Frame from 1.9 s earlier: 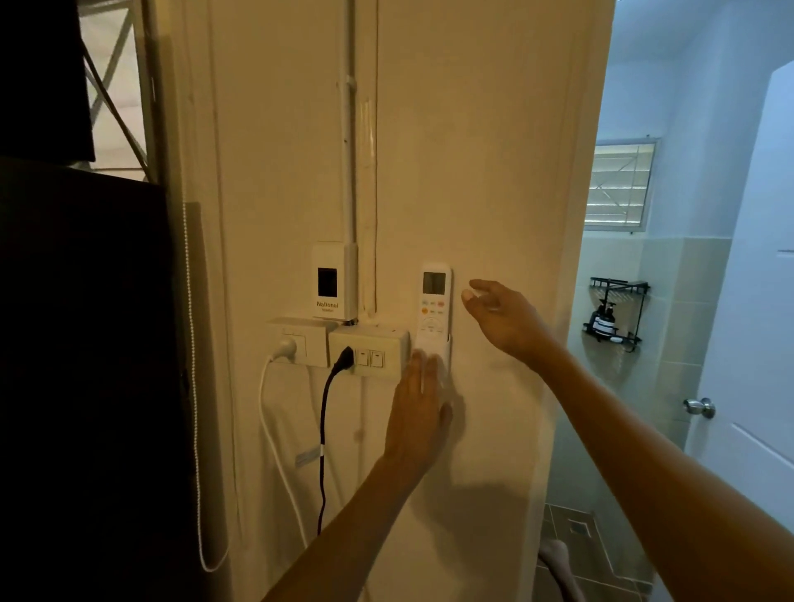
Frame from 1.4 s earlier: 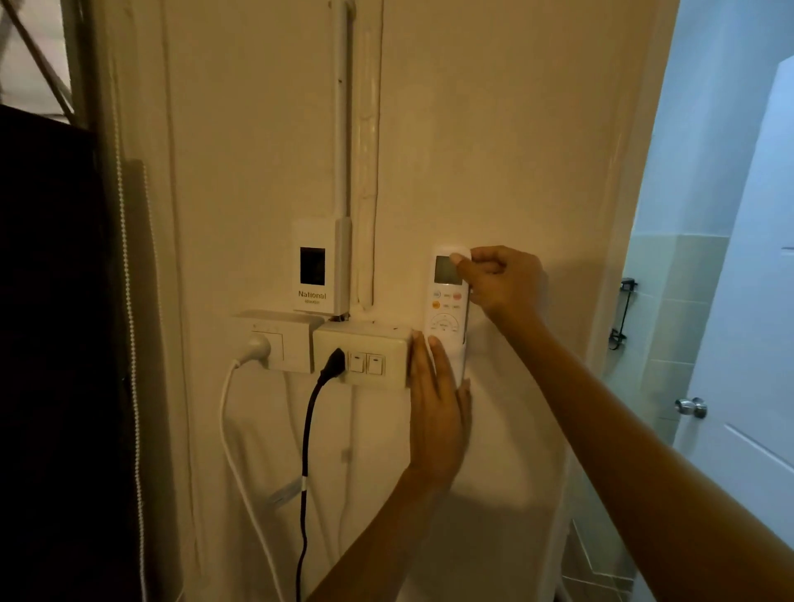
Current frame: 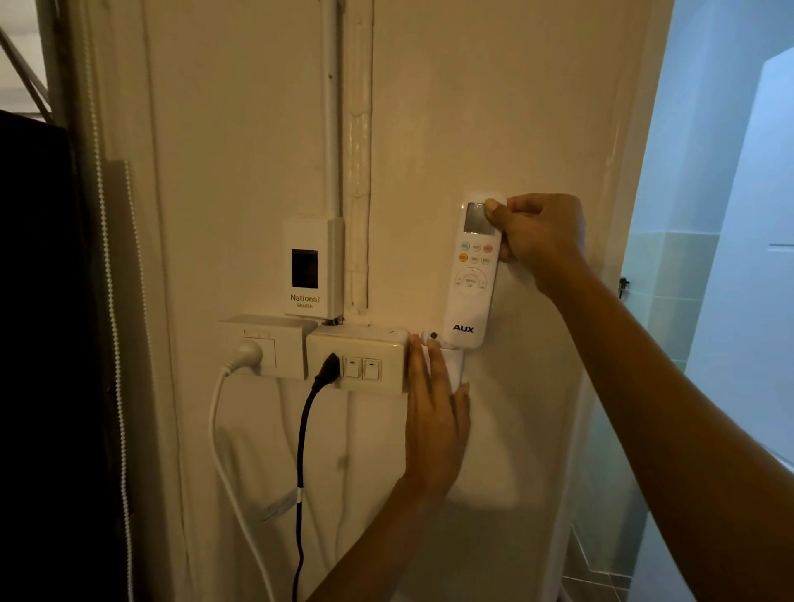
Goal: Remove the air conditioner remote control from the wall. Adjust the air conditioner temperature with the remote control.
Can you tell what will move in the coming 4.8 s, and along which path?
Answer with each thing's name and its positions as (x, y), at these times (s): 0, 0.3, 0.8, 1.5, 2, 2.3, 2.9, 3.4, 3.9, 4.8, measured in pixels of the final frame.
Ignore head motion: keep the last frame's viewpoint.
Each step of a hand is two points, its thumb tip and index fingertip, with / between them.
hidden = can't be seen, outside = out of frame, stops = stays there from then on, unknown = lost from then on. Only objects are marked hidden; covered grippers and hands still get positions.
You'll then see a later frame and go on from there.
white AUX remote control: (473, 272) (473, 302) (459, 341) (414, 451) outside hidden hidden hidden hidden hidden
left hand: (465, 383)/(424, 341) (449, 369)/(432, 334) (429, 340)/(451, 331) (416, 536)/(423, 478) unknown
right hand: (484, 198)/(491, 213) (481, 233)/(492, 242) (464, 265)/(470, 275) (419, 321)/(406, 336) unknown

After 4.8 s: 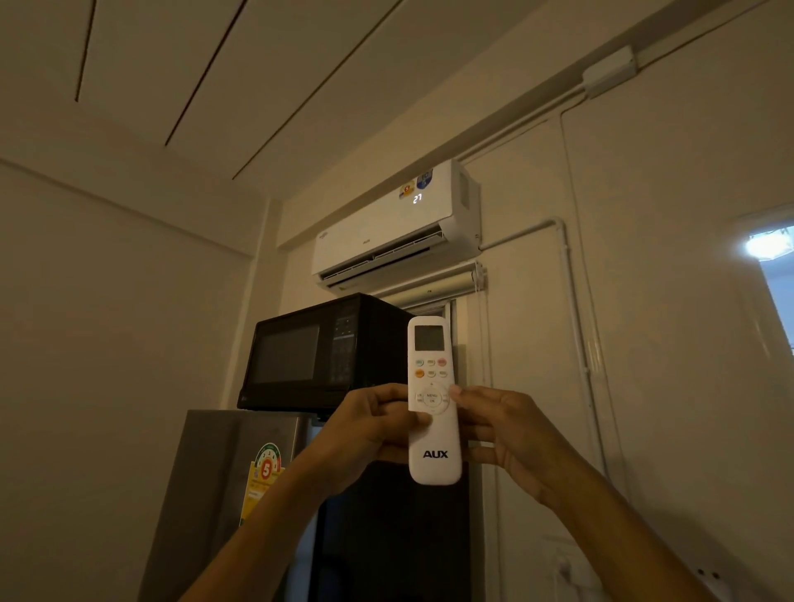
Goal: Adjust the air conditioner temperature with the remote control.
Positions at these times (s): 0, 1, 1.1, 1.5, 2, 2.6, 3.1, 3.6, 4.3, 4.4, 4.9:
white AUX remote control: (432, 397) (447, 403) (449, 403) (450, 402) (447, 405) (448, 411) (448, 409) (450, 411) stops
left hand: (425, 417)/(429, 394) (439, 425)/(445, 400) (440, 425)/(445, 398) (441, 423)/(447, 396) (438, 424)/(445, 399) (439, 429)/(444, 405) (439, 428)/(444, 404) (442, 429)/(447, 404) (443, 428)/(448, 405) stops
right hand: (448, 393)/(438, 386) (454, 382)/(448, 386) (456, 380)/(450, 386) (457, 380)/(453, 386) (454, 383)/(451, 392) (454, 387)/(453, 396) (454, 386)/(454, 395) (457, 386)/(456, 395) stops

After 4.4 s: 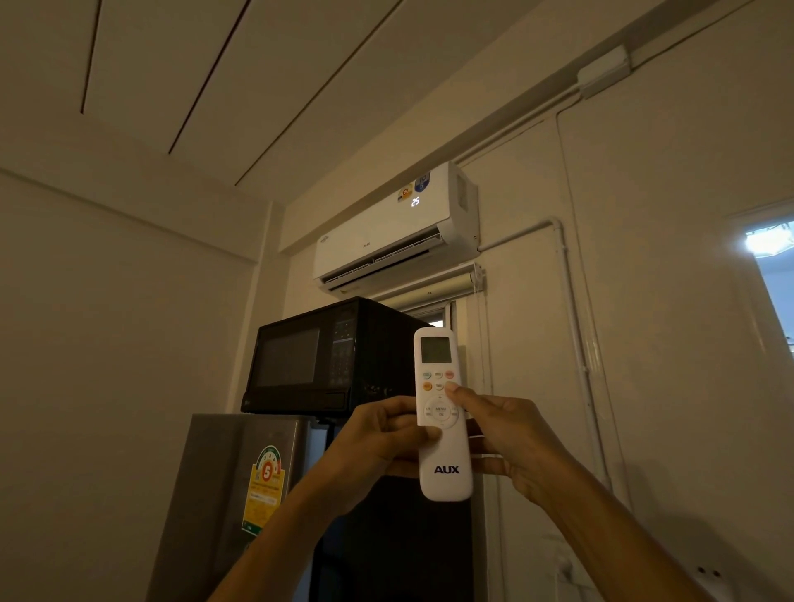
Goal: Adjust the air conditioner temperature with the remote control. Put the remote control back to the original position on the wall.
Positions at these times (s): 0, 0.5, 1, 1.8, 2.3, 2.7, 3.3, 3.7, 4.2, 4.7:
white AUX remote control: (442, 412) (445, 412) (447, 413) (444, 421) (437, 447) (443, 497) outside outside (708, 570) (737, 535)
left hand: (433, 429)/(438, 406) (437, 430)/(442, 407) (440, 431)/(444, 408) (436, 439)/(441, 415) (427, 469)/(435, 442) (433, 525)/(440, 493) outside outside outside/(683, 597) outside/(693, 575)
right hand: (446, 387)/(449, 398) (451, 388)/(450, 398) (453, 388)/(452, 398) (450, 396)/(448, 404) (449, 463)/(441, 437) (455, 525)/(448, 485) outside outside (728, 599)/(714, 572) (752, 563)/(742, 537)

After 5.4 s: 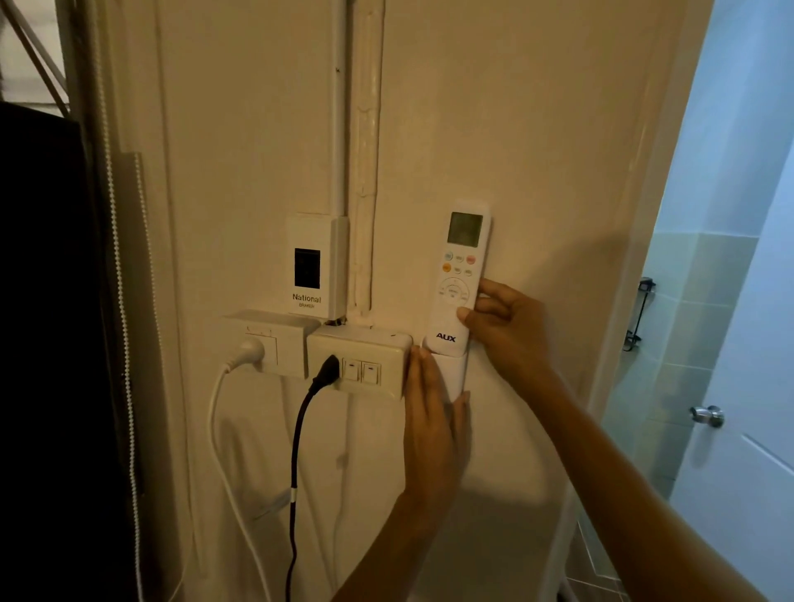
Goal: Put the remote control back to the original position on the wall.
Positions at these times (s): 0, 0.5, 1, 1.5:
white AUX remote control: (455, 281) (446, 298) (444, 324) (445, 323)
right hand: (462, 309)/(472, 275) (456, 322)/(461, 293) (458, 334)/(466, 314) (567, 253)/(547, 250)

